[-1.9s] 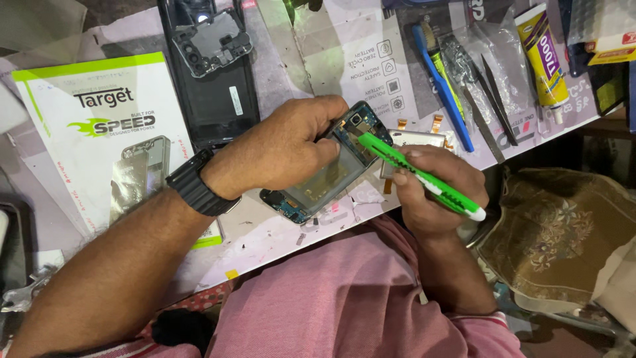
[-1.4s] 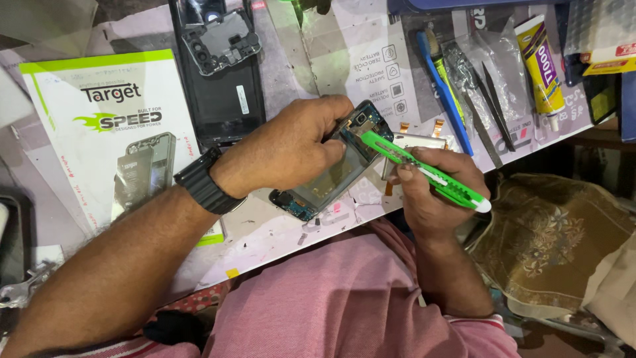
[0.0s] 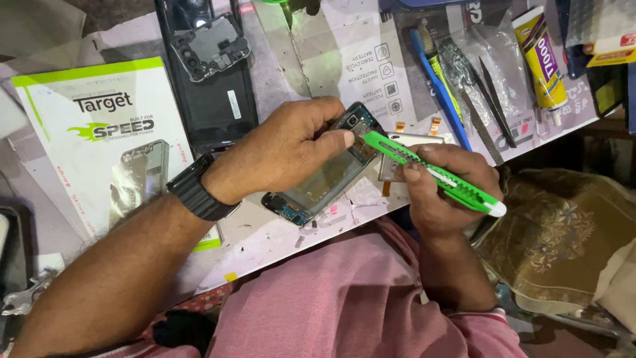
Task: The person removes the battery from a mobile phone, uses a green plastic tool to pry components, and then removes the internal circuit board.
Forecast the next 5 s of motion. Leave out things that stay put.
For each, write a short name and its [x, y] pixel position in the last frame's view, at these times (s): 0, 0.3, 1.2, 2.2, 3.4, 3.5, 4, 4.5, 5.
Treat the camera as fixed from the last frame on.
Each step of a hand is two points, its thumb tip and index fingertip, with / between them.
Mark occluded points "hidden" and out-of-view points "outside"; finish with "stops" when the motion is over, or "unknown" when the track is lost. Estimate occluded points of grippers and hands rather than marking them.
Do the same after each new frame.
opened smartphone with exposed circuit board: [326, 165] [326, 165] [332, 161] [334, 160] [333, 161] [332, 160] [334, 161] [341, 158] [345, 158]
green utility knife: [432, 172] [433, 175] [456, 171] [453, 145] [436, 174] [439, 171] [455, 132] [457, 116] [454, 113]
left hand: [350, 137]/[337, 142] [343, 126]/[342, 139] [331, 144]/[341, 142] [332, 144]/[348, 138] [333, 145]/[351, 138] [332, 144]/[347, 140] [333, 144]/[352, 137] [336, 143]/[360, 123] [340, 142]/[381, 93]
right hand: [411, 164]/[431, 155] [413, 165]/[432, 154] [433, 164]/[450, 153] [441, 142]/[448, 130] [416, 164]/[432, 152] [419, 161]/[430, 147] [446, 132]/[446, 123] [456, 110]/[446, 114] [453, 108]/[442, 108]

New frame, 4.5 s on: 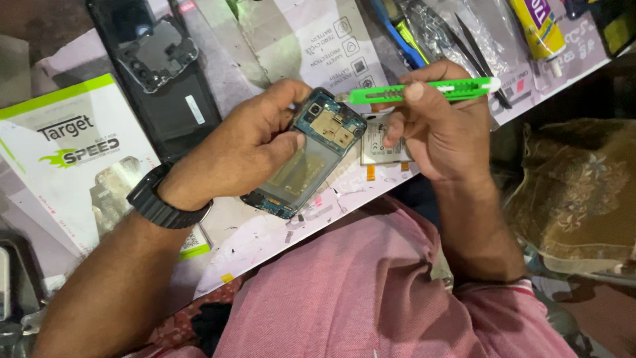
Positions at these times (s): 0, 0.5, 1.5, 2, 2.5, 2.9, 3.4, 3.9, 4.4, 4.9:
green utility knife: [420, 92] [417, 89] [462, 152] [452, 154] [420, 163] [438, 162] [440, 158] [424, 176] stops
left hand: [299, 140]/[320, 115] [301, 139]/[333, 82] [300, 135]/[328, 79] [300, 142]/[328, 85] [300, 145]/[330, 86] [297, 144]/[328, 87] [297, 144]/[327, 85] [294, 142]/[320, 84] [295, 143]/[321, 86] [301, 128]/[305, 123]
right hand: [417, 86]/[409, 90] [414, 84]/[405, 84] [449, 153]/[453, 139] [437, 155]/[445, 138] [393, 163]/[402, 147] [410, 158]/[420, 140] [421, 158]/[429, 141] [419, 182]/[426, 166] [413, 182]/[422, 165] [418, 186]/[429, 167]

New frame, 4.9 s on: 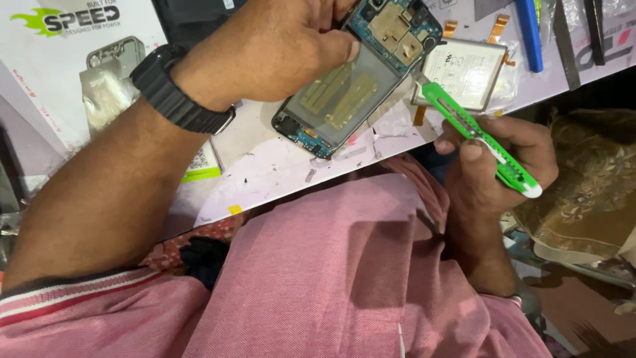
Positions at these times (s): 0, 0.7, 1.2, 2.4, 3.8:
green utility knife: [478, 136] [475, 132] [472, 127] [466, 127] [455, 123]
left hand: [350, 49]/[355, 43] [344, 50]/outside [353, 50]/outside [362, 44]/outside [373, 31]/outside
right hand: [476, 146]/[490, 127] [470, 141]/[481, 124] [468, 137]/[478, 116] [454, 134]/[472, 119] [439, 124]/[465, 112]

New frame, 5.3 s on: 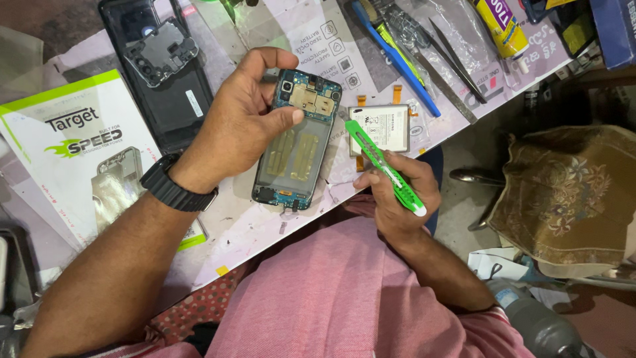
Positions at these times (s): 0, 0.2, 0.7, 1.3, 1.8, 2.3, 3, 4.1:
green utility knife: [385, 166] [380, 163] [381, 160] [387, 156] [386, 156] [385, 157] [393, 184] [376, 214]
left hand: [302, 111]/[297, 63] [301, 112]/[296, 63] [301, 109]/[297, 63] [301, 110]/[297, 62] [300, 110]/[298, 61] [301, 110]/[296, 61] [299, 109]/[298, 90] [296, 100]/[296, 95]
right hand: [376, 172]/[388, 157] [370, 169]/[384, 155] [373, 169]/[384, 153] [381, 167]/[386, 149] [383, 168]/[388, 148] [383, 168]/[388, 150] [396, 193]/[396, 171] [374, 219]/[379, 202]

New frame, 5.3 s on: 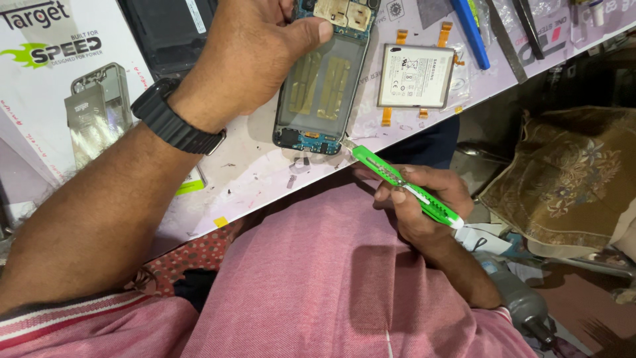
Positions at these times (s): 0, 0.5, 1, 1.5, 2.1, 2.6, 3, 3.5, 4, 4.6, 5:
opened smartphone with exposed circuit board: [324, 72] [327, 78] [328, 87] [326, 88] [327, 87] [324, 87] [313, 68] [311, 72] [310, 69] [303, 81] [308, 79]
green utility knife: [404, 185] [444, 165] [432, 72] [416, 74] [428, 93] [435, 136] [370, 151] [365, 137] stops
left hand: [327, 29]/[322, 24] [333, 50]/outside [340, 62]/outside [334, 69]/outside [332, 71]/outside [335, 68]/outside [328, 43]/outside [306, 59]/outside [308, 56]/outside [304, 60]/outside [314, 61]/outside
right hand: [399, 189]/[411, 172] [438, 181]/[451, 157] [393, 81]/[423, 68] [381, 76]/[401, 71] [387, 98]/[416, 88] [393, 136]/[422, 126] [369, 175]/[360, 146] [368, 160]/[364, 138] [405, 182]/[410, 173] [466, 164]/[481, 157] [600, 143]/[630, 142]

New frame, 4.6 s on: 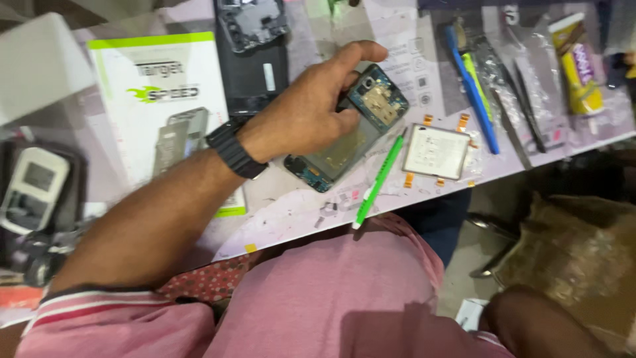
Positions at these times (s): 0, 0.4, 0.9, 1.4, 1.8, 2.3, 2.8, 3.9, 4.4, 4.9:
opened smartphone with exposed circuit board: [348, 129] [352, 128] [370, 133] [370, 141] [369, 142] [383, 152] [377, 149] [370, 138] stops
yellow-green precision screwdriver: [476, 85] [476, 85] [476, 85] [476, 85] [476, 85] [488, 84] [503, 90] [451, 148] [446, 148] [444, 149]
left hand: [350, 114]/[381, 55] [358, 116]/[388, 57] [377, 123]/[408, 56] [370, 132]/[403, 60] [369, 136]/[401, 62] [386, 146]/[408, 88] [375, 141]/[395, 78] [375, 137]/[380, 89] stops
right hand: [479, 210]/[491, 205] [595, 205]/[618, 206] [522, 138]/[527, 124] [502, 117]/[503, 106] [497, 110]/[506, 102] [498, 103]/[506, 92] [510, 109]/[518, 95] [434, 148]/[490, 122] [430, 149]/[484, 121] [426, 149]/[479, 122]

